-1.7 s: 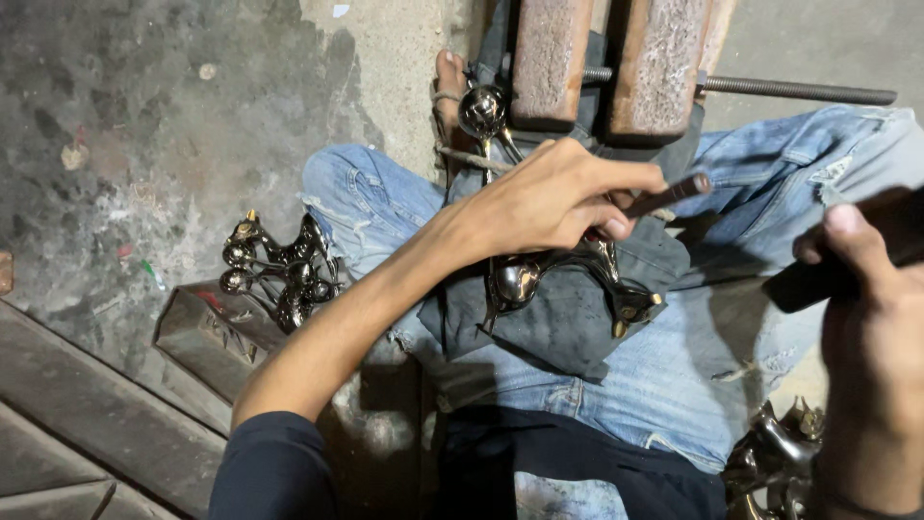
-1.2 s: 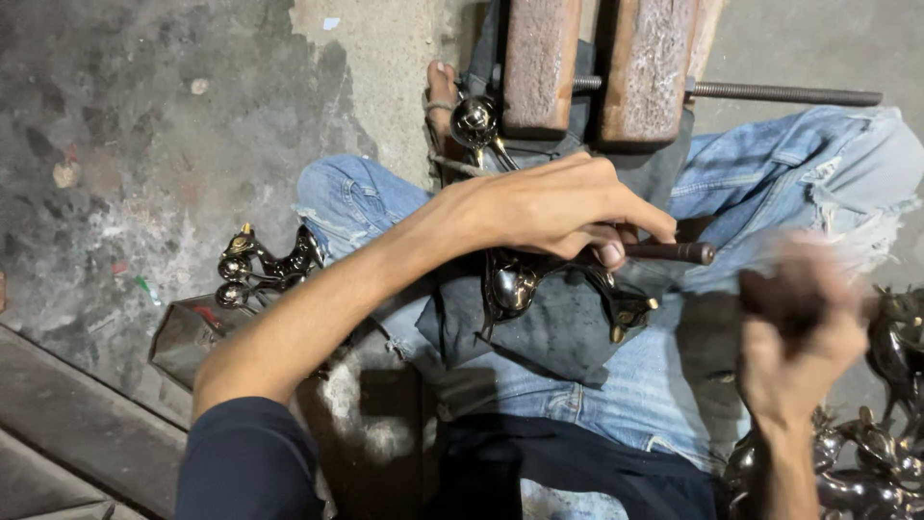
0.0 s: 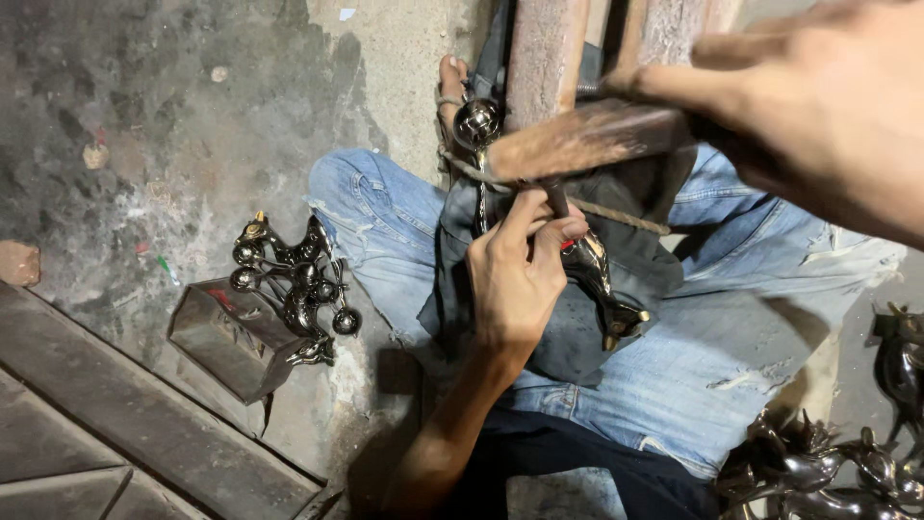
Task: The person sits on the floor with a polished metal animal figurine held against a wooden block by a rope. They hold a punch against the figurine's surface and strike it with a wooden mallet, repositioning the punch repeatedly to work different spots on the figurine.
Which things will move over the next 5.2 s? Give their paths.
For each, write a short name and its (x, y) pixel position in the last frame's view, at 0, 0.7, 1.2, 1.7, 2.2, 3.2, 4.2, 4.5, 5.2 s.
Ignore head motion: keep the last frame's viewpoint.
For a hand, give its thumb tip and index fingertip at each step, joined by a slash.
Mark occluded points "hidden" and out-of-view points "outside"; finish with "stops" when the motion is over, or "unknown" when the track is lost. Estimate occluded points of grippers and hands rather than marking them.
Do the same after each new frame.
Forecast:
metal punch with red band: (557, 205) (551, 210) (566, 194) (585, 176) (605, 179) (666, 198) (668, 205) (668, 201) (640, 182)
wooden mallet stick: (628, 133) (658, 130) (643, 96) (707, 81) (749, 129) (827, 217) (829, 283) (853, 241) (772, 151)
left hand: (568, 211)/(564, 207) (575, 218)/(563, 217) (574, 212)/(568, 200) (590, 202)/(585, 181) (594, 198)/(596, 169) (642, 223)/(676, 185) (634, 223)/(690, 192) (640, 218)/(685, 167) (626, 195)/(652, 149)
right hand: (713, 122)/(650, 70) (700, 115)/(648, 51) (711, 118)/(664, 44) (740, 107)/(702, 36) (800, 121)/(763, 71) (788, 275)/(826, 199) (742, 297)/(811, 259) (796, 264)/(862, 246) (783, 187)/(800, 161)

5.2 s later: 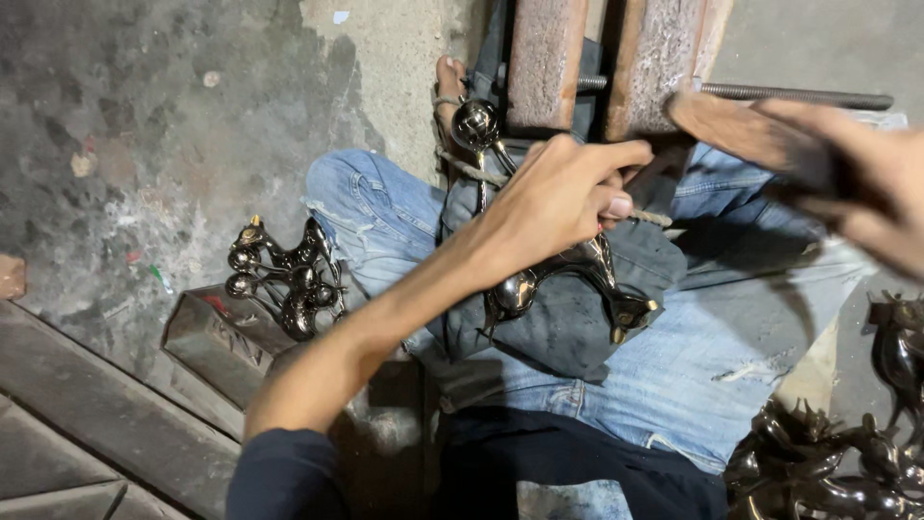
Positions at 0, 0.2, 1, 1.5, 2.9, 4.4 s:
metal punch with red band: (640, 176) (631, 165) (582, 187) (593, 179) (667, 225) (607, 183)
wooden mallet stick: (765, 144) (820, 122) (867, 64) (734, 92) (885, 252) (883, 193)
left hand: (627, 189)/(651, 143) (611, 203)/(628, 165) (575, 209)/(576, 189) (584, 204)/(585, 187) (636, 249)/(678, 213) (592, 204)/(604, 187)
right hand: (777, 180)/(793, 154) (770, 156)/(786, 141) (776, 133)/(764, 114) (762, 143)/(740, 91) (781, 287)/(812, 205) (812, 213)/(846, 178)

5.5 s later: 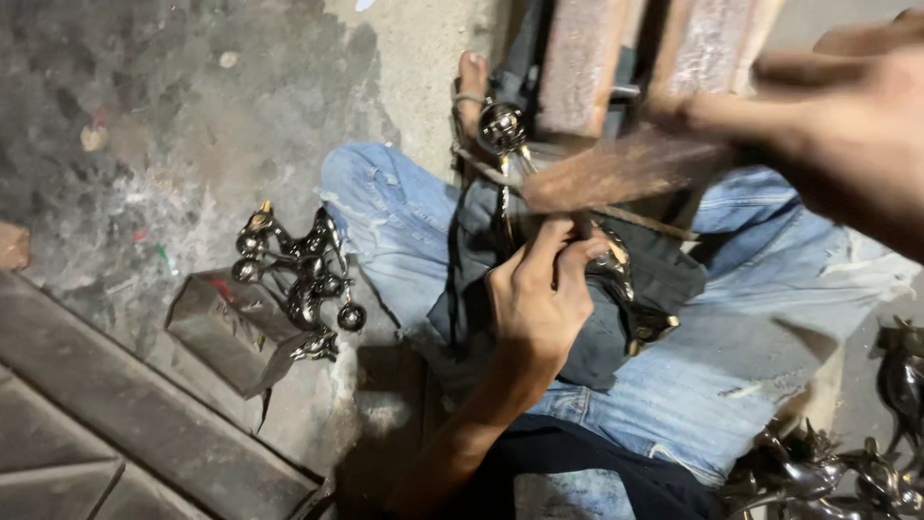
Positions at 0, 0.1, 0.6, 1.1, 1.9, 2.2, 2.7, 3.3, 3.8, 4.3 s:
metal punch with red band: (583, 227) (577, 225) (642, 171) (644, 187) (653, 199) (643, 180) (550, 189) (546, 188) (569, 186) (589, 179)
wooden mallet stick: (650, 162) (644, 130) (902, 219) (888, 247) (797, 186) (766, 176) (756, 56) (533, 45) (574, 91) (746, 15)
left hand: (586, 236)/(583, 232) (586, 235)/(580, 231) (652, 211)/(659, 171) (629, 215)/(651, 193) (627, 208)/(665, 188) (625, 199)/(654, 165) (585, 204)/(563, 194) (583, 208)/(564, 201) (589, 205)/(576, 193) (607, 203)/(595, 188)
right hand: (697, 141)/(643, 90) (731, 157)/(664, 109) (822, 210)/(883, 172) (800, 246)/(845, 232) (786, 231)/(805, 146) (786, 236)/(801, 158) (753, 136)/(767, 68) (625, 109)/(570, 43) (684, 93)/(611, 48) (747, 96)/(699, 43)

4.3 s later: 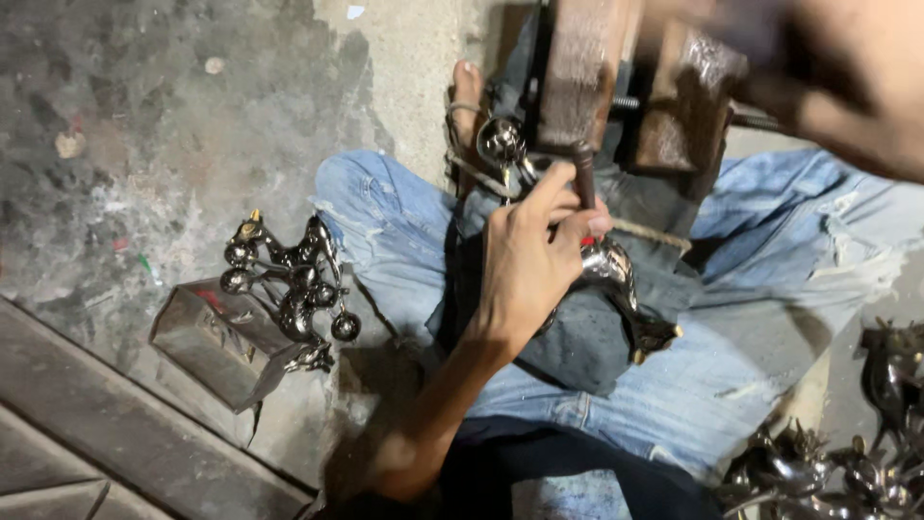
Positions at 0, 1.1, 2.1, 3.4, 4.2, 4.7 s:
metal punch with red band: (586, 188) (530, 201) (541, 196) (626, 199) (636, 226) (558, 201)
wooden mallet stick: (736, 29) (616, 43) (660, 7) (848, 130) (844, 321) (864, 161)
left hand: (604, 211)/(592, 196) (553, 219)/(538, 205) (560, 217)/(547, 200) (598, 218)/(630, 175) (614, 238)/(651, 229) (563, 226)/(561, 211)
right hand: (737, 106)/(691, 55) (641, 109)/(603, 32) (717, 123)/(647, 78) (783, 200)/(782, 141) (808, 338)/(851, 285) (793, 197)/(796, 149)

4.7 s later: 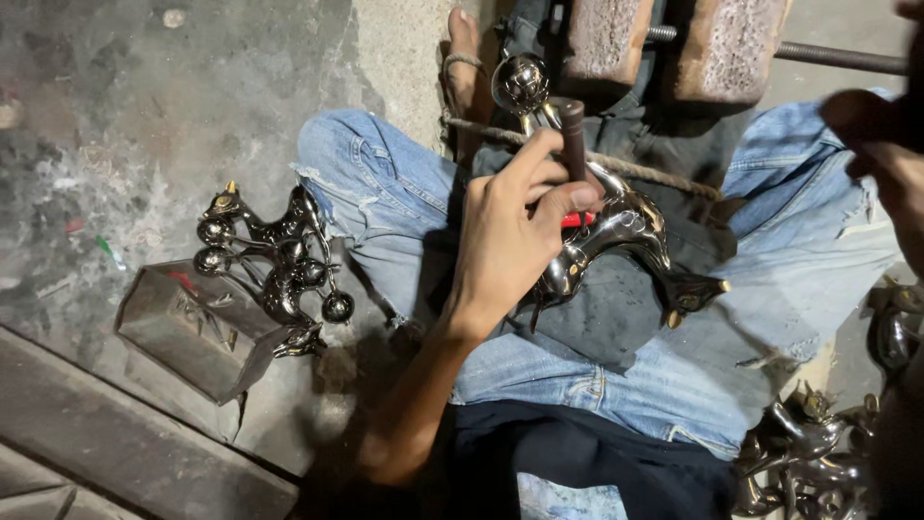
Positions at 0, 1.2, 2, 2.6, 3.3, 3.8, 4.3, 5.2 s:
metal punch with red band: (575, 156) (579, 147) (586, 141) (654, 158) (672, 194) (664, 209) (666, 213) (678, 217)
wooden mallet stick: (902, 101) outside (694, 13) outside (819, 175) (813, 185) (796, 234) (890, 218)
left hand: (580, 184)/(578, 167) (599, 176)/(587, 153) (599, 167)/(589, 150) (627, 174)/(666, 137) (624, 192)/(681, 179) (628, 210)/(687, 194) (629, 208)/(685, 207) (634, 212)/(697, 209)
right hand: (823, 144)/(826, 93) (747, 75)/outside (714, 67)/(670, 25) (831, 97)/(808, 82) (845, 228)/(860, 147) (866, 216)/(881, 174) (847, 256)/(872, 192) (838, 262)/(886, 215)

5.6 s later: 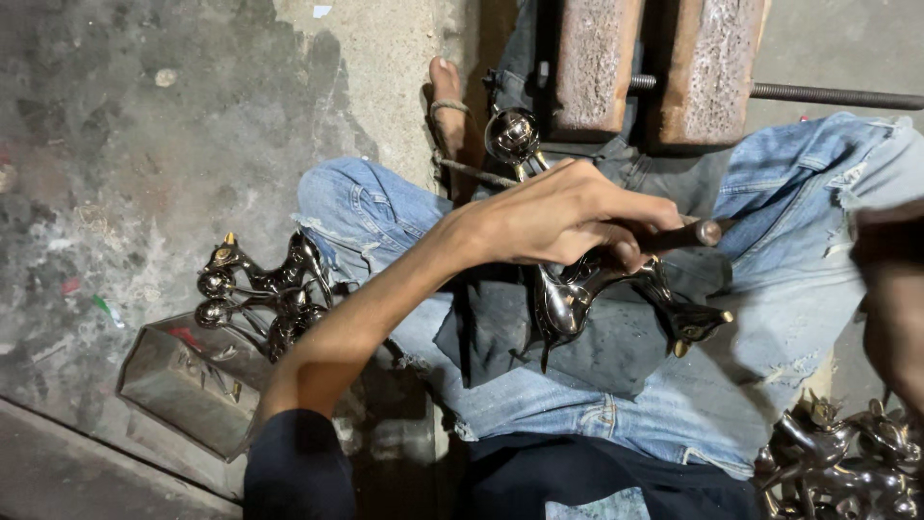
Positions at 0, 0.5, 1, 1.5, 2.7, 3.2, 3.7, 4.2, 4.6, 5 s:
metal punch with red band: (664, 241) (641, 220) (550, 210) (547, 214) (625, 206) (666, 237) (676, 268) (664, 287) (602, 204) (580, 201)
wooden mallet stick: (895, 238) (733, 180) (813, 69) (583, 129) (851, 92) (886, 250) (881, 323) (878, 338) (864, 311) (846, 183)
left hand: (617, 231)/(686, 225) (599, 224)/(644, 190) (583, 231)/(567, 219) (575, 220)/(556, 222) (599, 221)/(623, 195) (626, 239)/(685, 218) (631, 272)/(683, 252) (600, 262)/(682, 279) (623, 226)/(647, 202) (574, 222)/(585, 207)
right hand: (826, 270)/(862, 196) (808, 226)/(774, 138) (773, 144)/(761, 70) (625, 119)/(574, 92) (809, 126)/(801, 120) (833, 268)/(843, 245) (797, 325)/(834, 283) (810, 331)/(841, 323) (861, 294)/(852, 303) (829, 165)/(813, 162)

